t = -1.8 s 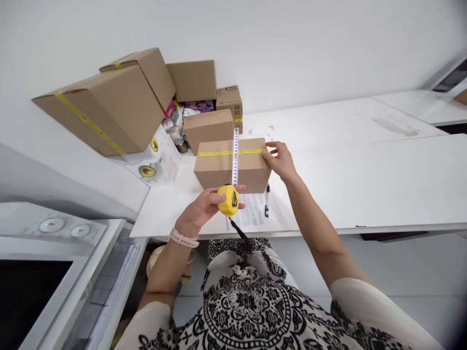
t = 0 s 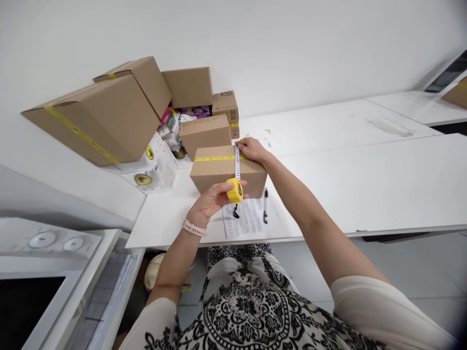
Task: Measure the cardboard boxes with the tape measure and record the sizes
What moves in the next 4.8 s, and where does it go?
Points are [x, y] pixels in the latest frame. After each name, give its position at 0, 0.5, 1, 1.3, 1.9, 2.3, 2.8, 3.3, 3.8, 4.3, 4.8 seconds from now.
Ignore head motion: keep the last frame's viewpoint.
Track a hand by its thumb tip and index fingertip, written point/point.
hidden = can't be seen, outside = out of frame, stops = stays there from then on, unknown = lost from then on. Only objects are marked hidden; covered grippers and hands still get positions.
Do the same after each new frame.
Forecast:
yellow tape measure: [234, 191] [204, 198] [195, 208] [235, 271] [240, 250] [207, 226] [196, 215] stops
black and clear pen: [266, 206] [266, 206] [266, 206] [266, 206] [266, 206] [264, 208] [279, 206] [276, 210] [273, 205] stops
left hand: [234, 184]/[244, 184] [206, 203]/[211, 182] [203, 215]/[195, 191] [235, 297]/[249, 250] [244, 269]/[239, 219] [213, 236]/[204, 207] [202, 219]/[196, 203] [268, 242]/[267, 217] [263, 239]/[266, 217] stops

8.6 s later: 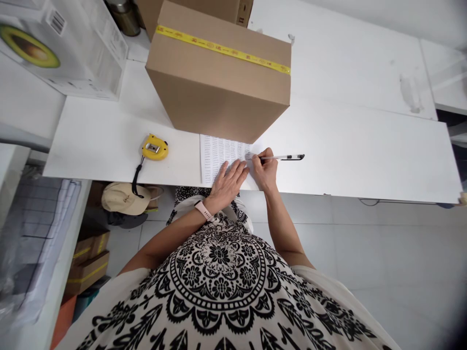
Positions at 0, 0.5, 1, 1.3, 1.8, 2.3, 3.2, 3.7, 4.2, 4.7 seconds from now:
cardboard box with yellow tape stripe: [220, 76] [220, 76] [220, 76] [220, 76] [220, 76] [225, 79] [215, 166] stops
yellow tape measure: [155, 149] [155, 149] [155, 149] [155, 149] [154, 148] [134, 139] [214, 199] [143, 160] [110, 131] [115, 137]
black and clear pen: [279, 157] [280, 158] [279, 158] [271, 170] [277, 177] [277, 177] [277, 177] [277, 177] hidden hidden
left hand: [236, 185]/[248, 168] [236, 185]/[248, 168] [237, 185]/[248, 168] [239, 187]/[248, 169] [165, 152]/[148, 137] [136, 139]/[137, 136] [217, 228]/[221, 157] [139, 176]/[144, 124] [90, 120]/[111, 114] [91, 125]/[114, 121]
right hand: [254, 155]/[259, 161] [255, 155]/[259, 161] [256, 153]/[260, 160] [271, 154]/[265, 148] [276, 151]/[281, 138] [251, 111]/[256, 82] [256, 192]/[242, 188] [314, 168]/[295, 184] [287, 149]/[278, 166] [280, 151]/[276, 159]

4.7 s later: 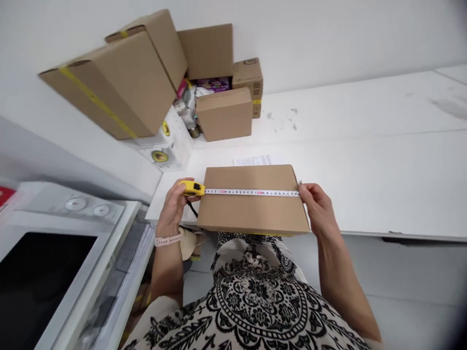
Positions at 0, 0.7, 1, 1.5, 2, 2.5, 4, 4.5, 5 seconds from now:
yellow tape measure: [191, 189] [185, 189] [185, 190] [186, 192] [185, 193] [184, 192] [266, 229] [294, 271] [299, 266]
left hand: [186, 183]/[192, 180] [178, 184]/[179, 184] [178, 185]/[179, 185] [178, 186]/[180, 187] [181, 188]/[187, 189] [180, 188]/[186, 189] [273, 229]/[276, 209] [309, 279]/[298, 247] [316, 279]/[302, 244]
right hand: [298, 186]/[300, 193] [292, 187]/[295, 194] [292, 186]/[296, 195] [292, 187]/[295, 195] [292, 188]/[295, 190] [290, 195]/[290, 194] [285, 179]/[268, 176] [273, 153]/[275, 159] [273, 160]/[271, 167]

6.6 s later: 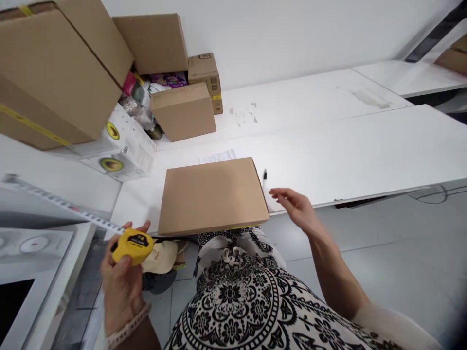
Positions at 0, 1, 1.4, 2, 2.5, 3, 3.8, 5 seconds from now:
cardboard box with yellow tape stripe: [212, 196] [205, 189] [203, 193] [203, 193] [203, 193] [203, 193] [203, 193] [201, 139]
yellow tape measure: [132, 247] [174, 261] [230, 235] [239, 247] [240, 246] [247, 240] [244, 238] [123, 198]
left hand: [137, 249]/[131, 235] [166, 264]/[183, 225] [234, 225]/[240, 213] [245, 246]/[242, 217] [246, 247]/[241, 215] [253, 241]/[248, 214] [251, 241]/[248, 216] [111, 199]/[119, 180]
right hand: [277, 196]/[270, 192] [255, 171]/[251, 161] [237, 149]/[227, 145] [223, 159]/[220, 159] [223, 160]/[220, 159] [223, 159]/[220, 159] [223, 156]/[221, 157] [242, 180]/[251, 148]

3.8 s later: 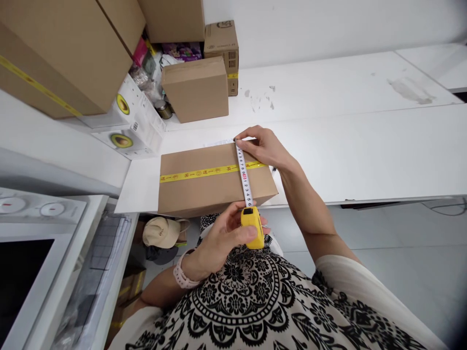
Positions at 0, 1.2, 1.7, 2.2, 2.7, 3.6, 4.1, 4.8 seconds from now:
cardboard box with yellow tape stripe: [215, 180] [216, 120] [221, 99] [220, 107] stops
yellow tape measure: [252, 227] [133, 175] [177, 130] [183, 127] [193, 150] [198, 154] stops
left hand: [259, 231]/[256, 206] [121, 175]/[128, 157] [178, 125]/[173, 118] [184, 121]/[180, 122] [201, 156]/[188, 143] [258, 217]/[262, 194] [254, 206]/[261, 195] [254, 206]/[261, 195]
right hand: [236, 141]/[233, 143] [254, 169]/[267, 135] [246, 128]/[253, 115] [247, 126]/[252, 112] [264, 153]/[272, 155] [280, 172]/[273, 170] [265, 170]/[252, 173] [257, 178]/[265, 182]

